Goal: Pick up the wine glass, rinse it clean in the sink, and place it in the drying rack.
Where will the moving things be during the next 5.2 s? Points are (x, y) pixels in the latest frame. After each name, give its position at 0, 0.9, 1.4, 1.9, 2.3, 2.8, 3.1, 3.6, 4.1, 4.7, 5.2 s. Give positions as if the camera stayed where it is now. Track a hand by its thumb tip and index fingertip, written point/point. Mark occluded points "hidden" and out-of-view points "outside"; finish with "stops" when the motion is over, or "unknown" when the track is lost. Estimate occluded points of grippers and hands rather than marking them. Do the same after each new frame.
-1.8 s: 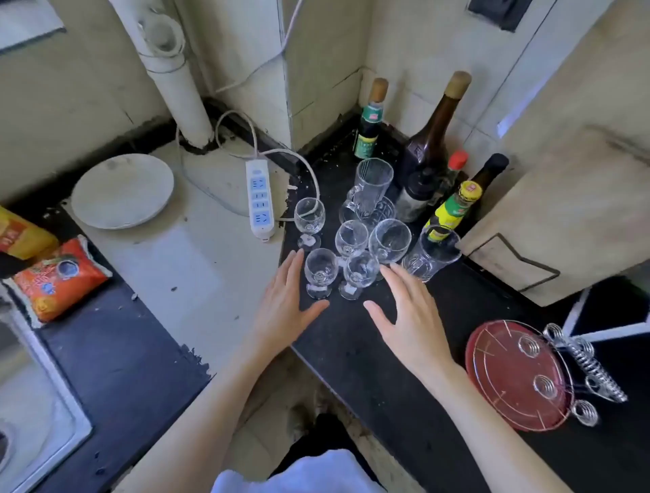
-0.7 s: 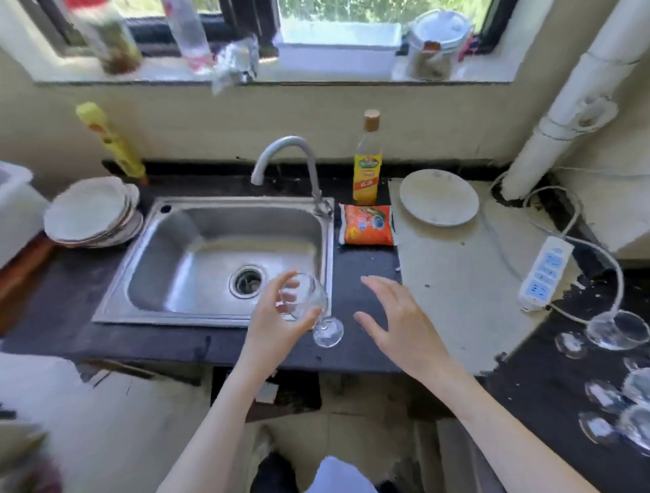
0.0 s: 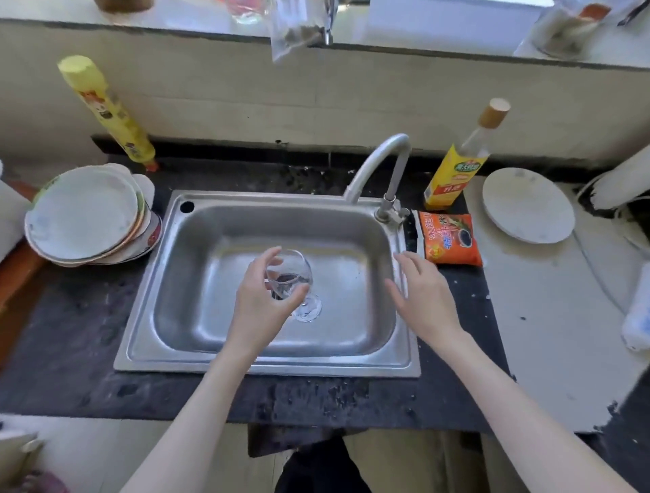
clear stemmed wine glass: (291, 278) (309, 245) (317, 249) (336, 259) (337, 243) (339, 241) (342, 242) (344, 243) (342, 239) (340, 239) (345, 239)
left hand: (306, 285)/(286, 249) (322, 251)/(303, 223) (327, 251)/(308, 228) (330, 257)/(315, 253) (328, 252)/(322, 245) (345, 246)/(344, 240) (329, 239)/(336, 245) (341, 252)/(345, 247) (341, 248)/(343, 240) (340, 239)/(337, 240) (350, 250)/(350, 245)
right hand: (391, 283)/(398, 257) (397, 217)/(394, 217) (387, 227)/(391, 210) (351, 254)/(341, 258) (353, 232)/(347, 230) (352, 232)/(349, 231) (356, 232)/(347, 233) (360, 232)/(343, 235) (356, 230)/(345, 230) (356, 227)/(343, 229) (351, 240)/(340, 240)

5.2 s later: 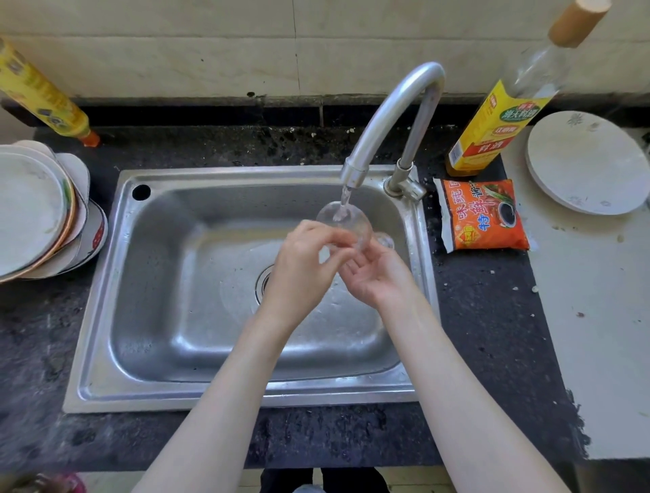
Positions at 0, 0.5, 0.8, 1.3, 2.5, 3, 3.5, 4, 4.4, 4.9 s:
clear stemmed wine glass: (348, 230) (351, 235) (339, 241) (338, 245) (323, 272) (308, 257) (343, 223) (346, 226) (349, 229) (331, 244)
left hand: (356, 248)/(355, 240) (346, 248)/(349, 247) (342, 263)/(352, 228) (324, 278)/(347, 249) (334, 292)/(325, 259) (323, 259)/(300, 236) (359, 247)/(332, 197) (363, 248)/(344, 207) (366, 251)/(347, 210) (351, 257)/(328, 220)
right hand: (356, 229)/(341, 230) (351, 239)/(343, 245) (348, 232)/(338, 239) (357, 227)/(348, 231) (337, 232)/(360, 206) (356, 249)/(352, 255) (343, 272)/(342, 276) (408, 201)/(425, 189) (429, 178)/(426, 193) (403, 226)/(398, 245)

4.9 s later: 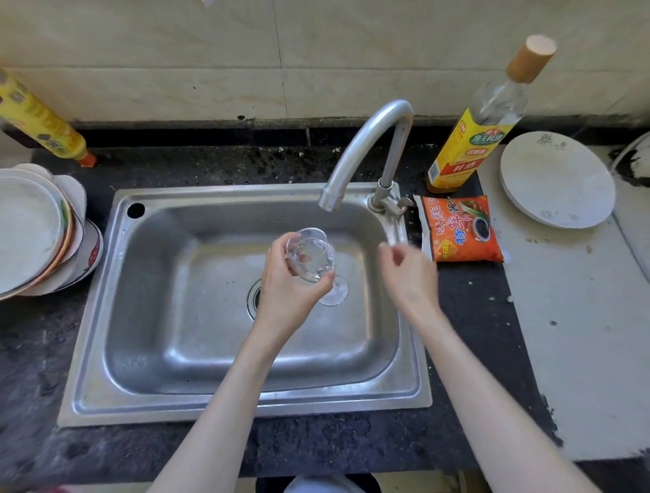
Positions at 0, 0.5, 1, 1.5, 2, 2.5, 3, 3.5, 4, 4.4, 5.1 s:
clear stemmed wine glass: (314, 260) (309, 299) (288, 326) (307, 376) outside hidden hidden hidden hidden hidden hidden
left hand: (333, 272)/(310, 238) (320, 316)/(288, 281) (311, 334)/(279, 299) (337, 361)/(301, 296) outside unknown
right hand: (382, 242)/(380, 259) (331, 275)/(324, 278) (289, 306)/(287, 297) (323, 320)/(317, 327) outside unknown

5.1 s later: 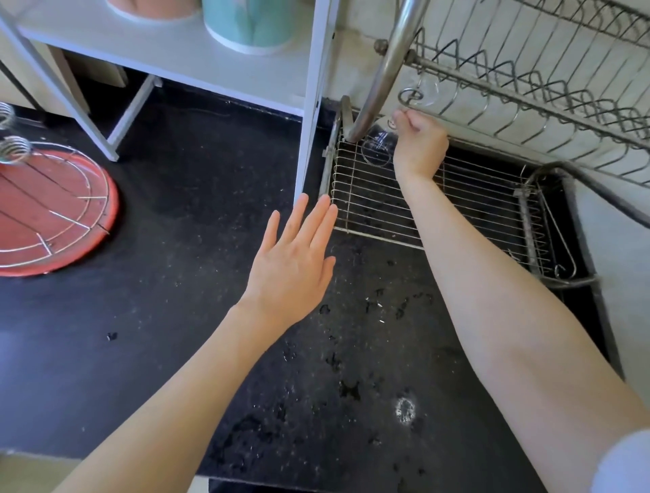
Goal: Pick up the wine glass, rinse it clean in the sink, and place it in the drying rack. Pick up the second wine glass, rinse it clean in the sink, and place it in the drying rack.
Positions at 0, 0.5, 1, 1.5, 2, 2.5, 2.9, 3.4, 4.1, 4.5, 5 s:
clear stemmed wine glass: (385, 138) (380, 143) (407, 127) hidden hidden hidden hidden hidden hidden hidden hidden
left hand: (335, 252)/(332, 201) (337, 251)/(334, 196) (257, 281)/(222, 197) unknown
right hand: (398, 112)/(393, 118) (389, 124)/(396, 119) (314, 243)/(326, 182) unknown

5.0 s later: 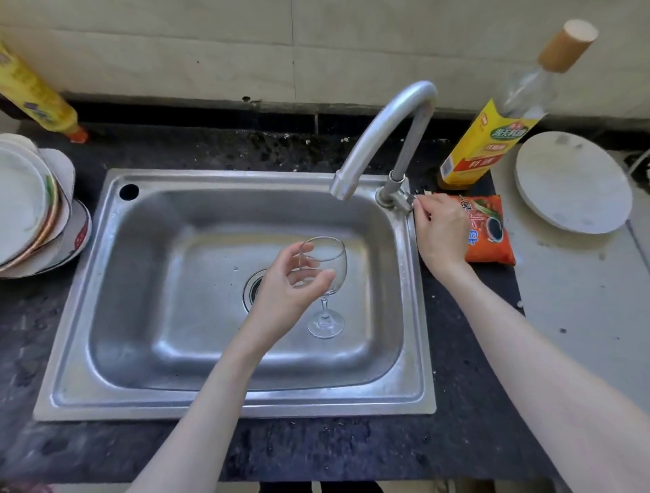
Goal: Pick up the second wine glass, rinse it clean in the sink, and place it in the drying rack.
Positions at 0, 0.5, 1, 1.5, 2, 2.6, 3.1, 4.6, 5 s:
clear stemmed wine glass: (324, 273) (328, 263) (329, 257) (339, 260) (337, 266) (335, 254) (336, 256) (327, 249) (326, 250)
left hand: (336, 271)/(318, 246) (334, 256)/(319, 235) (334, 246)/(319, 229) (333, 281)/(341, 276) (333, 290)/(337, 287) (325, 269)/(324, 268) (331, 278)/(323, 272) (341, 253)/(314, 233) (326, 255)/(305, 217)
right hand: (420, 198)/(419, 197) (407, 221)/(405, 214) (337, 285)/(338, 256) (343, 280)/(335, 243) (334, 280)/(334, 262) (339, 253)/(331, 259) (337, 263)/(334, 265) (331, 275)/(329, 279) (323, 281)/(328, 289)

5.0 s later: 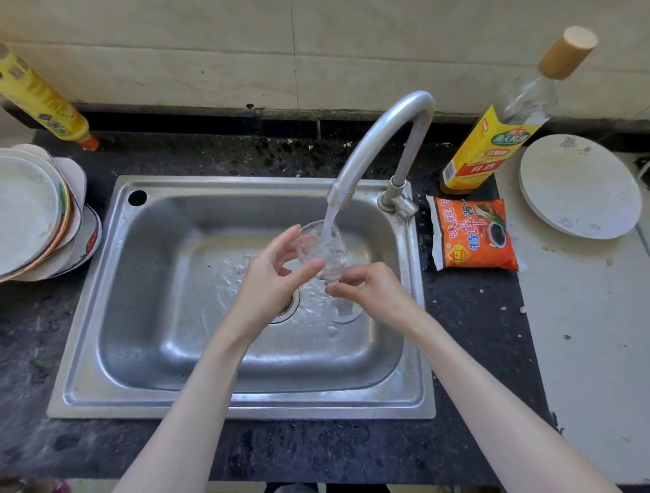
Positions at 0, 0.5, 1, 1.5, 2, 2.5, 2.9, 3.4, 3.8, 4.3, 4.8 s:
clear stemmed wine glass: (325, 256) (316, 255) (314, 267) (318, 268) (318, 268) (304, 270) (317, 304) (313, 324) (375, 358) outside hidden
left hand: (325, 262)/(305, 224) (306, 271)/(306, 252) (317, 272)/(306, 251) (334, 277)/(309, 248) (333, 274)/(306, 249) (310, 275)/(293, 261) (324, 332)/(295, 295) (332, 364)/(299, 305) (370, 419)/(349, 333) outside unknown
right hand: (323, 287)/(328, 295) (339, 249)/(346, 254) (317, 292)/(322, 297) (405, 215)/(409, 211) (421, 199)/(418, 201) (337, 283)/(318, 296) (344, 268)/(333, 275) (318, 299)/(315, 309) (427, 331)/(424, 314) outside unknown

